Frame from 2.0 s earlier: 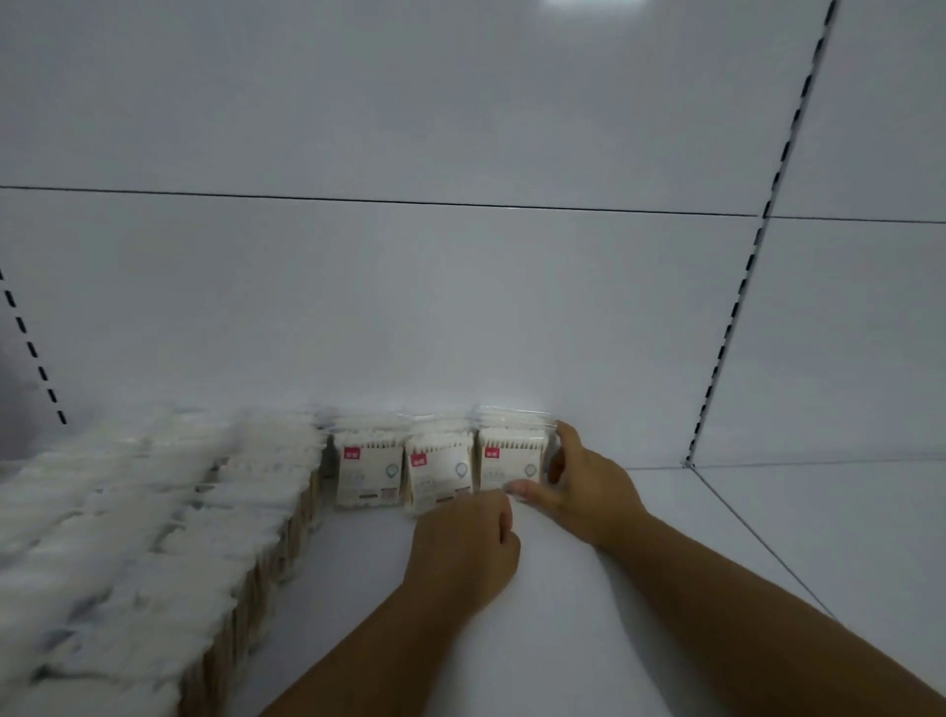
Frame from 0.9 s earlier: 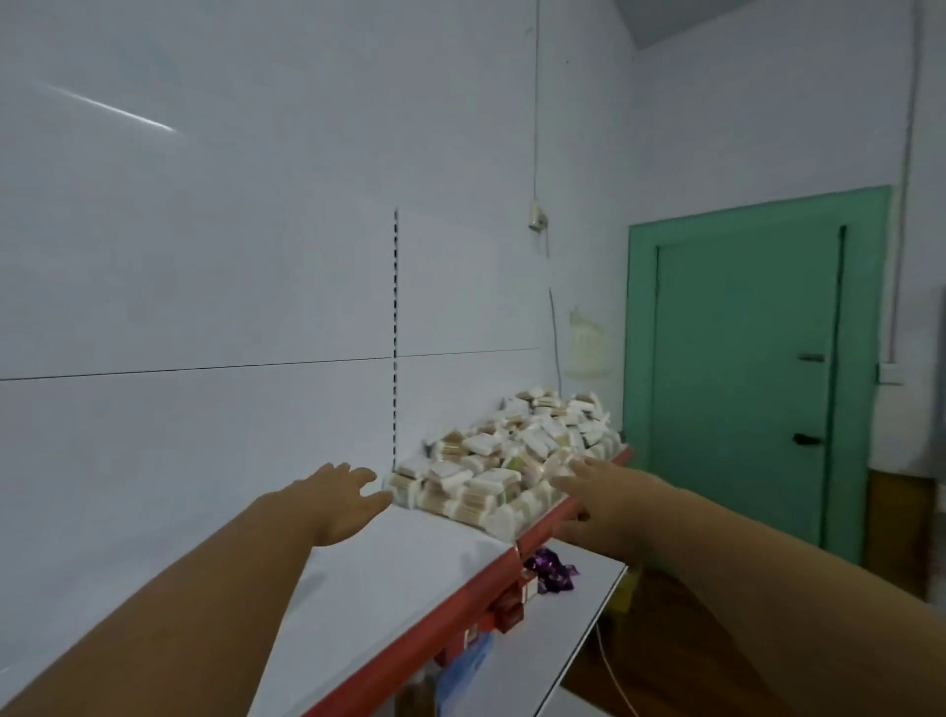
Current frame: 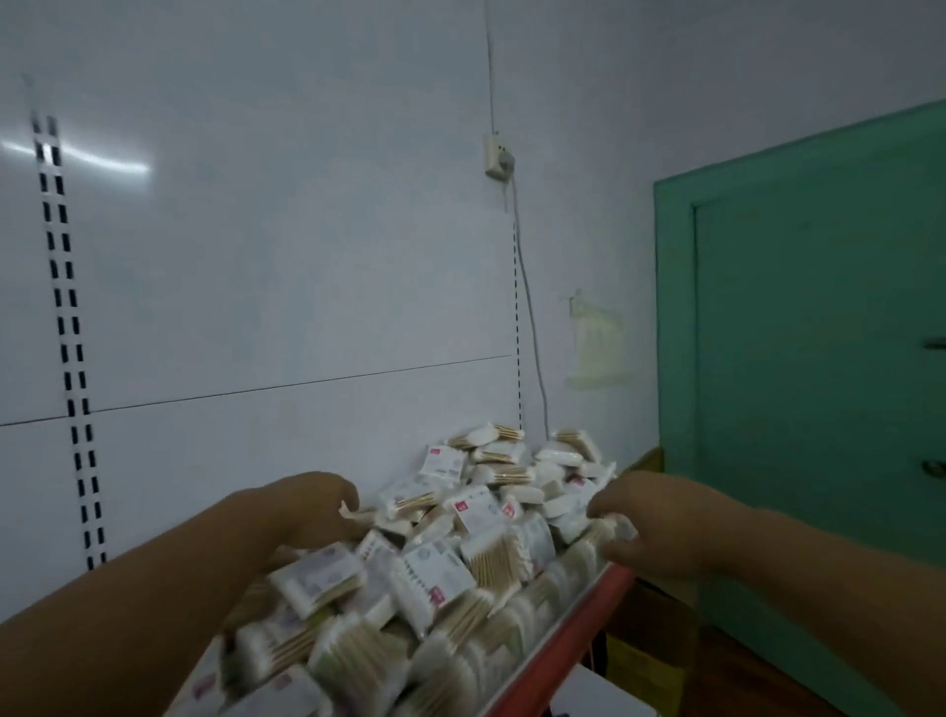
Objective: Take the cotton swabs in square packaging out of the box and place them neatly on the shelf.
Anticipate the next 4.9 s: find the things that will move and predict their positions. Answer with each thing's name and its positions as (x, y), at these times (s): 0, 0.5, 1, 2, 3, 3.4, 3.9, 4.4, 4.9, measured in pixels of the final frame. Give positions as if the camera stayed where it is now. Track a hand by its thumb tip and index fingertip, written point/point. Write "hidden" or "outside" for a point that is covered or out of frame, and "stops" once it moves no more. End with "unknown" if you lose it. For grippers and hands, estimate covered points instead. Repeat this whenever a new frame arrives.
square pack of cotton swabs: hidden (413, 495) (383, 452) (382, 427) (247, 491) hidden hidden hidden hidden
square pack of cotton swabs: hidden (448, 456) (442, 465) (422, 424) (252, 515) hidden hidden hidden hidden
square pack of cotton swabs: hidden hidden hidden (471, 449) (412, 416) hidden hidden hidden hidden
left hand: (369, 520)/(360, 500) (413, 497)/(389, 477) (380, 457)/(362, 461) (361, 427)/(359, 435) (285, 500)/(242, 508) unknown
right hand: (587, 539)/(574, 500) (489, 446)/(477, 426) (430, 454)/(429, 439) (416, 401)/(416, 386) (367, 369)/(348, 406) unknown

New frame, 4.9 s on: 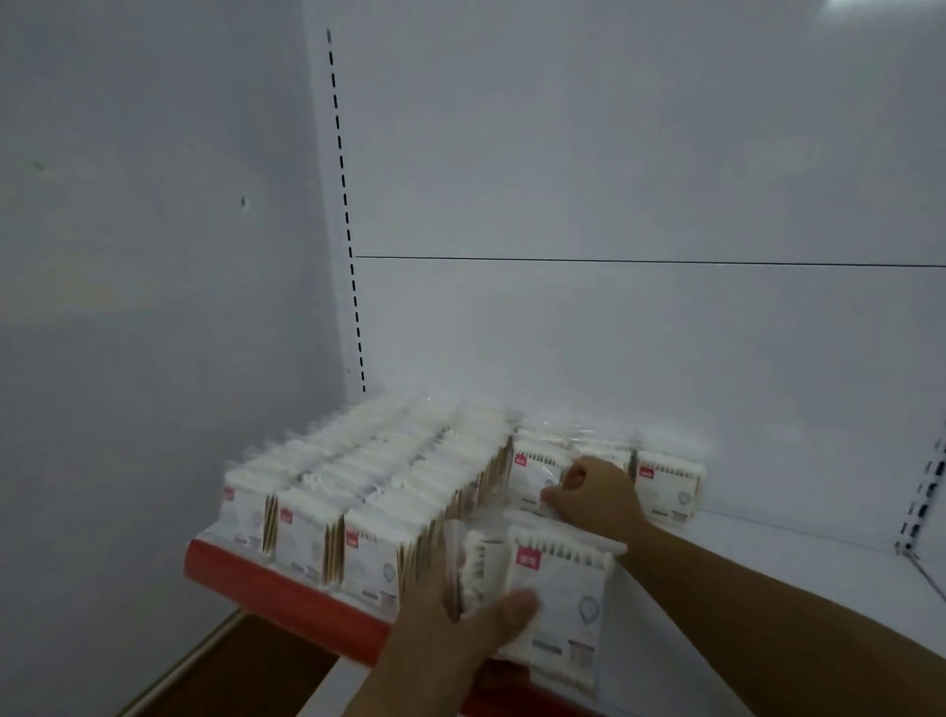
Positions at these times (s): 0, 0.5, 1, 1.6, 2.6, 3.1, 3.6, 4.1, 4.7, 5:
square pack of cotton swabs: (480, 569) (552, 472) (553, 477) (641, 526) (656, 496) (654, 491) hidden hidden hidden hidden
square pack of cotton swabs: (559, 603) (599, 498) (625, 469) (624, 469) (609, 484) (591, 486) hidden hidden hidden hidden
left hand: (546, 609)/(526, 554) (598, 493)/(580, 480) (553, 504)/(538, 456) (643, 560)/(631, 515) (604, 500)/(586, 416) (796, 455)/(790, 393) unknown
right hand: (542, 492)/(564, 492) (653, 453)/(627, 492) (635, 460)/(659, 461) (629, 536)/(610, 494) (647, 478)/(645, 457) outside unknown

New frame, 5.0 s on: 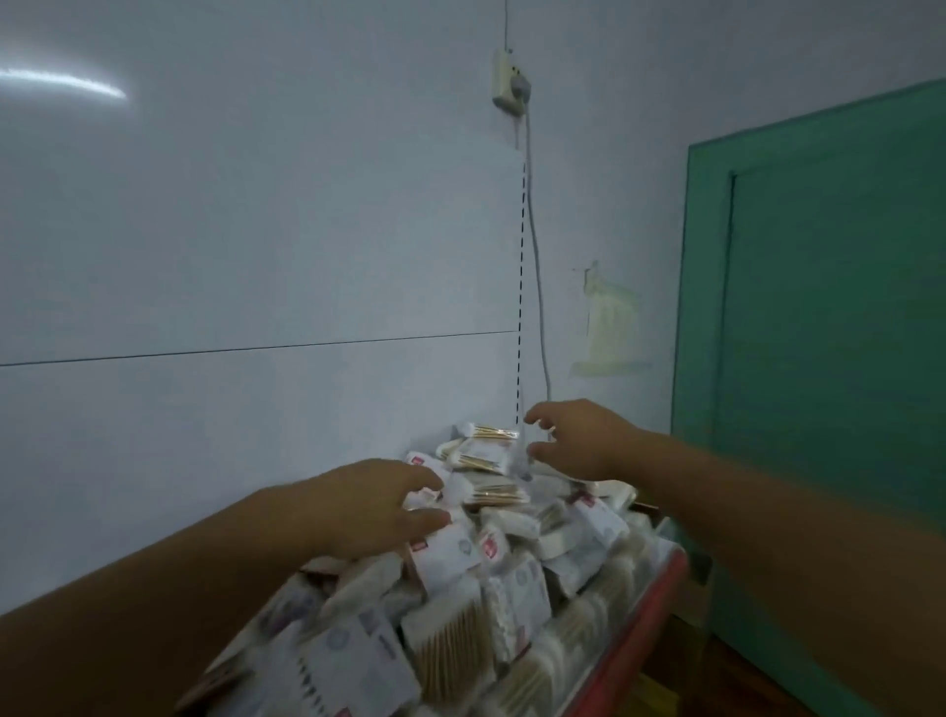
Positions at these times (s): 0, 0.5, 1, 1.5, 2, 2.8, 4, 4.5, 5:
square pack of cotton swabs: (491, 435) (483, 427) (409, 416) (369, 402) (299, 426) hidden hidden hidden hidden
square pack of cotton swabs: (482, 457) (482, 457) (477, 457) (412, 415) (351, 450) hidden hidden hidden hidden
left hand: (453, 511)/(449, 479) (416, 472)/(417, 473) (413, 386)/(431, 404) (411, 410)/(411, 408) (360, 453)/(349, 444) unknown
right hand: (523, 445)/(522, 416) (499, 423)/(494, 425) (469, 438)/(469, 424) (411, 433)/(394, 367) (478, 454)/(493, 467) unknown

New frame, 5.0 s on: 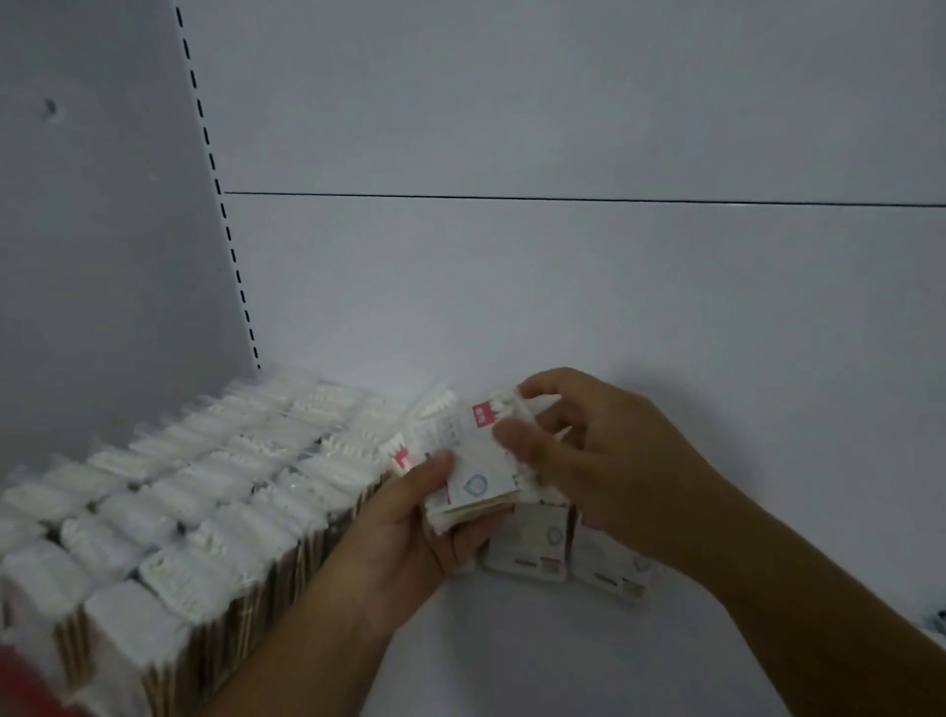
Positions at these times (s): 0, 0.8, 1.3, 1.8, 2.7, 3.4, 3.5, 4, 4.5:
square pack of cotton swabs: (404, 451) (460, 490) (495, 514) (640, 596) (598, 565) hidden hidden hidden hidden
square pack of cotton swabs: (476, 458) (561, 581) (561, 581) (552, 568) (513, 564) hidden hidden hidden hidden
square pack of cotton swabs: hidden hidden hidden (413, 512) (422, 544) hidden hidden hidden hidden
left hand: (465, 470)/(496, 438) (477, 518)/(506, 476) (512, 531)/(518, 472) (547, 574)/(569, 450) (558, 572)/(546, 452) unknown
right hand: (491, 419)/(504, 401) (516, 487)/(509, 454) (485, 480)/(480, 431) (648, 564)/(681, 545) (772, 600)/(744, 487) unknown

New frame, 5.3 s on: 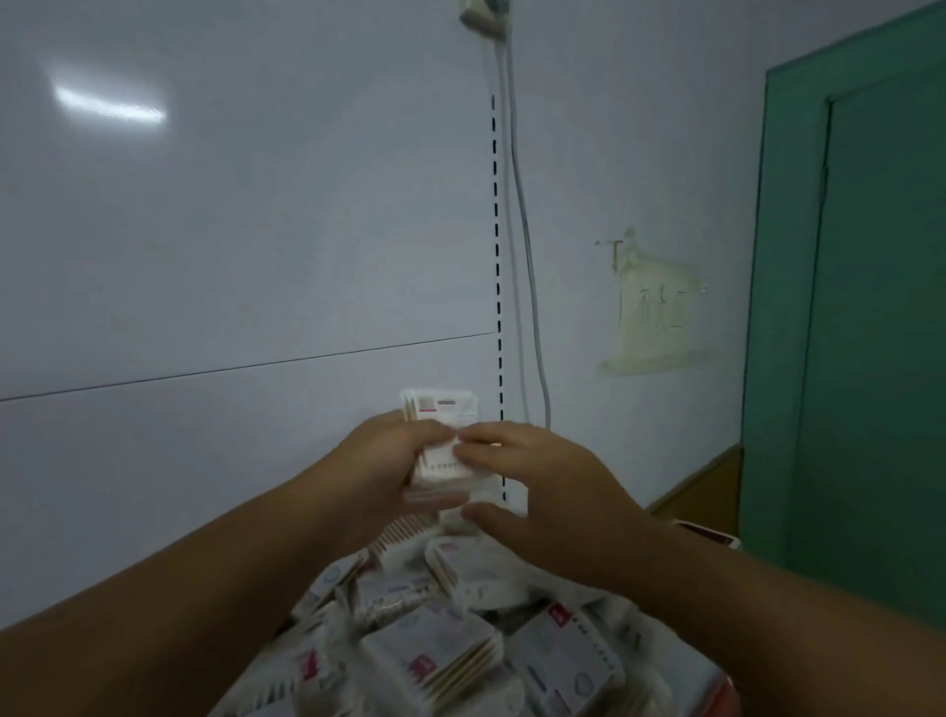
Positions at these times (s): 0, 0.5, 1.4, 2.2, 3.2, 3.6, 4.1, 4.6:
square pack of cotton swabs: (440, 436) (385, 441) outside hidden hidden hidden hidden hidden
square pack of cotton swabs: hidden (456, 448) outside hidden hidden hidden hidden hidden
left hand: (454, 425)/(466, 430) (422, 431)/(444, 449) outside/(4, 628) unknown
right hand: (456, 503)/(451, 434) (438, 516)/(465, 432) (161, 712)/(93, 592) unknown

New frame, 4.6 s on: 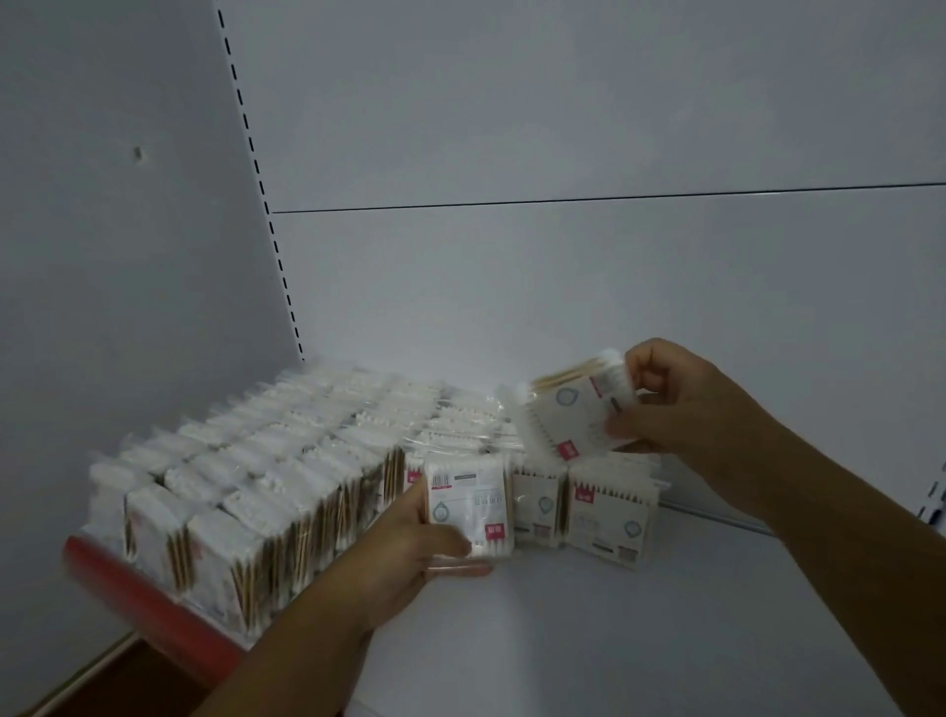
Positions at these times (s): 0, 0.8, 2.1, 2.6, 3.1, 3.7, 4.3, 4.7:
square pack of cotton swabs: (469, 507) (529, 503) (511, 517) hidden hidden hidden hidden hidden
square pack of cotton swabs: (576, 409) (645, 426) (592, 528) hidden hidden hidden hidden hidden
left hand: (468, 562)/(488, 488) (513, 494)/(520, 461) (507, 498)/(543, 438) unknown
right hand: (601, 428)/(609, 389) (648, 441)/(658, 400) (582, 487)/(603, 406) unknown

